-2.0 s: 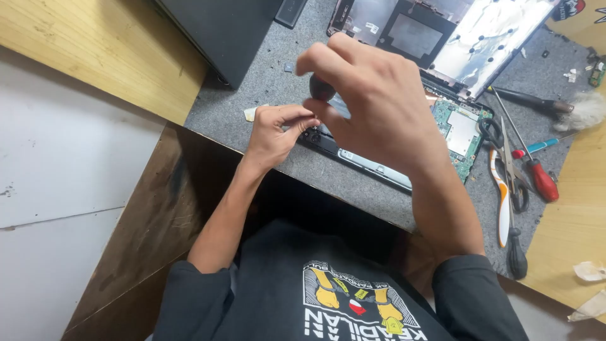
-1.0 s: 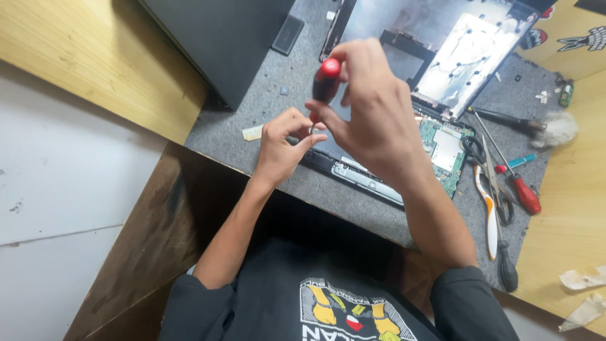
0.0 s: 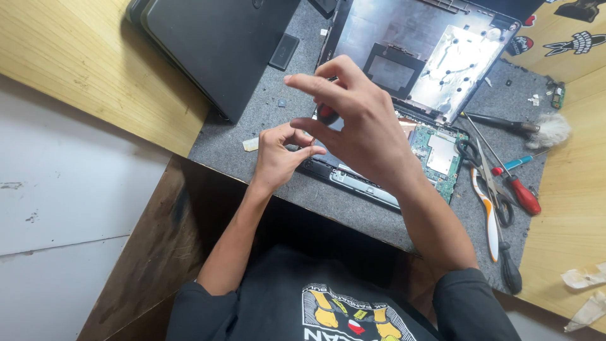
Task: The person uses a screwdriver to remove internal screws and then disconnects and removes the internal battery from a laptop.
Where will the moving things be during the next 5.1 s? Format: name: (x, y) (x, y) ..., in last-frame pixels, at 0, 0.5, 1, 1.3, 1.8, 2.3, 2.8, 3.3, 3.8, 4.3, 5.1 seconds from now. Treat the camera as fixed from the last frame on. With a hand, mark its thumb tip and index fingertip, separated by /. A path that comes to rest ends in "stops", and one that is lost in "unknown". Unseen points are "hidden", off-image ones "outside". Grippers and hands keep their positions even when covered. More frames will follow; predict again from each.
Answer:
red and black screwdriver: (325, 116) (313, 113) (323, 115) (348, 100) (391, 93) (384, 127) (363, 135) (361, 140) (372, 144) (380, 144) (363, 141)
left hand: (326, 151)/(309, 145) (315, 149)/(321, 140) (305, 156)/(310, 132) (309, 152)/(316, 138) (305, 148)/(311, 150) (271, 148)/(273, 138) (347, 163)/(355, 133) (358, 162)/(367, 155) (366, 169)/(368, 161) (374, 170)/(357, 164) (367, 167)/(369, 157)
right hand: (292, 121)/(289, 82) (314, 122)/(295, 94) (338, 116)/(312, 100) (360, 101)/(348, 78) (409, 81)/(421, 60) (393, 120)/(393, 105) (374, 137)/(359, 115) (374, 141)/(360, 119) (383, 142)/(386, 138) (364, 148)/(384, 110) (361, 134)/(354, 112)

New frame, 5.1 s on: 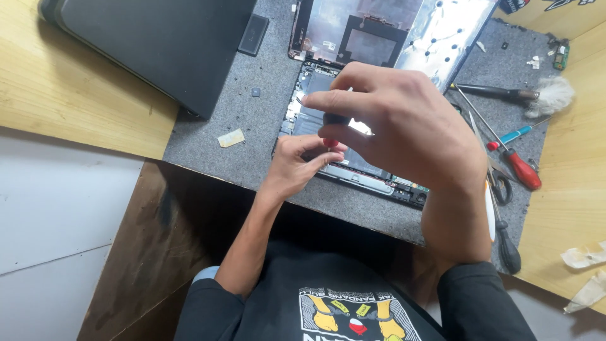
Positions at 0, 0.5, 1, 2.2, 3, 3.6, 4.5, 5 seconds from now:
red and black screwdriver: (332, 133) (332, 151) (329, 145) (331, 139) (329, 136) (332, 144) (333, 143) (337, 142)
left hand: (344, 158)/(345, 147) (331, 159)/(316, 163) (339, 160)/(337, 153) (338, 157)/(321, 154) (309, 154)/(311, 150) (307, 156)/(310, 152) (319, 167)/(317, 152) (320, 166)/(317, 154)
right hand: (322, 128)/(311, 105) (323, 177)/(335, 129) (343, 157)/(312, 126) (328, 149)/(316, 121) (328, 142)/(332, 127) (328, 150)/(331, 133) (329, 148)/(331, 134) (336, 144)/(340, 130)

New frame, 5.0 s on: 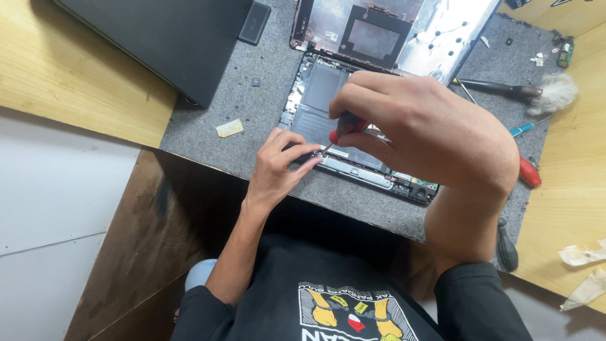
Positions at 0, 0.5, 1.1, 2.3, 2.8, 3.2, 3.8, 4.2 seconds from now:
red and black screwdriver: (341, 132) (339, 123) (336, 124) (348, 123) (359, 137) (341, 127) (352, 128) (371, 132)
right hand: (339, 134)/(345, 119) (336, 126)/(338, 106) (335, 129)/(337, 109) (348, 127)/(354, 115) (358, 143)/(367, 128) (337, 130)/(357, 125) (352, 134)/(353, 118) (369, 137)/(373, 122)

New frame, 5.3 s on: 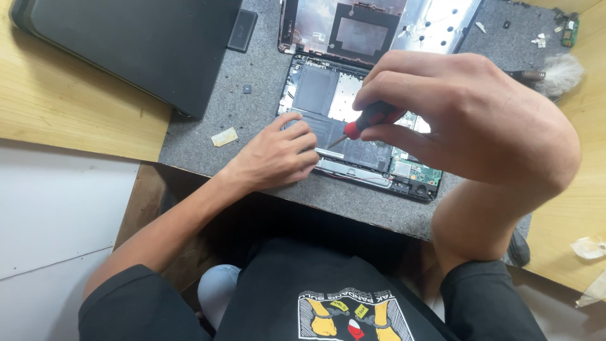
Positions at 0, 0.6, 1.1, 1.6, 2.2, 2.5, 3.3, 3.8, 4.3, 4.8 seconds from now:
red and black screwdriver: (360, 125) (362, 121) (387, 107) (402, 135) (420, 166) (422, 164) (422, 167) (408, 173) (425, 167) (425, 168)
left hand: (317, 160)/(307, 158) (313, 152)/(305, 154) (225, 139)/(223, 142) (226, 147)/(218, 146) (409, 191)/(413, 190) (406, 188)/(414, 186) (404, 187)/(414, 186) (393, 182)/(408, 196) (401, 187)/(402, 182) (402, 188)/(398, 182)
right hand: (363, 129)/(368, 111) (364, 129)/(366, 109) (397, 116)/(399, 79) unknown

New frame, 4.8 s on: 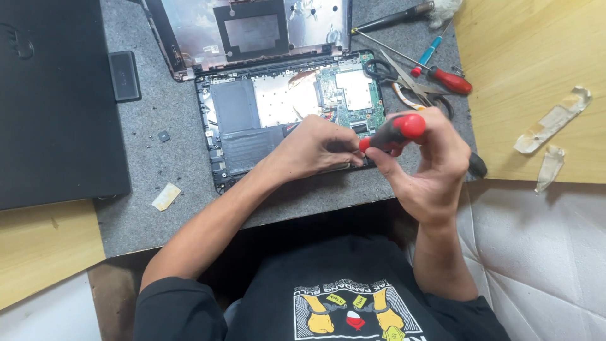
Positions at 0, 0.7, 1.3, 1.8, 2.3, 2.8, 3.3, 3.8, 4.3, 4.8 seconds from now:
red and black screwdriver: (375, 141) (384, 134) (381, 144) (381, 126) (377, 131) (386, 139) (383, 139) (386, 141) (403, 150) (457, 156)
left hand: (363, 165)/(357, 161) (361, 163)/(363, 159) (357, 161)/(363, 156) (366, 161)/(353, 150) (365, 160)/(355, 150) (355, 155)/(364, 150) (357, 155)/(362, 150) (357, 157)/(363, 150) (351, 146)/(360, 140) (338, 154)/(335, 159)
right hand: (366, 147)/(400, 120) (363, 146)/(367, 127) (355, 154)/(361, 128) (361, 144)/(370, 114) (362, 145)/(365, 126) (362, 150)/(370, 120) (364, 147)/(364, 121) (368, 149)/(366, 128) (382, 151)/(385, 134) (428, 151)/(435, 145)

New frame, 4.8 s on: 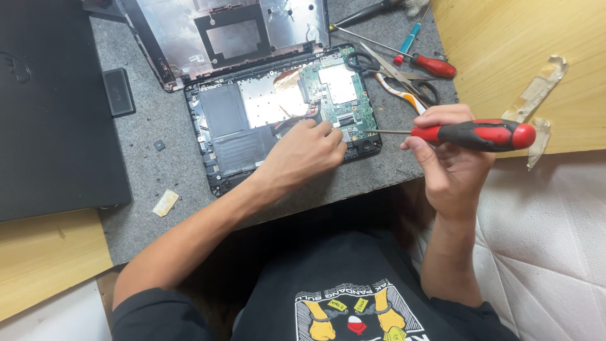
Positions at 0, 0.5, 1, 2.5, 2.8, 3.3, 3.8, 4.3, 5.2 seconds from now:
red and black screwdriver: (439, 134) (440, 134) (446, 129) (464, 127) (465, 128) (467, 129) (465, 131) (474, 137) (470, 143)
left hand: (330, 147)/(327, 153) (331, 143)/(325, 157) (340, 143)/(334, 149) (340, 145)/(335, 143) (334, 140)/(332, 148) (327, 137)/(333, 152) (334, 151)/(333, 150) (331, 145)/(327, 151) (323, 155)/(329, 162)
right hand: (411, 132)/(417, 126) (414, 131)/(421, 124) (419, 126)/(427, 121) (442, 122)/(449, 116) (443, 123)/(452, 118) (445, 128)/(452, 120) (444, 127)/(450, 123) (452, 131)/(459, 128) (449, 135)/(458, 134)

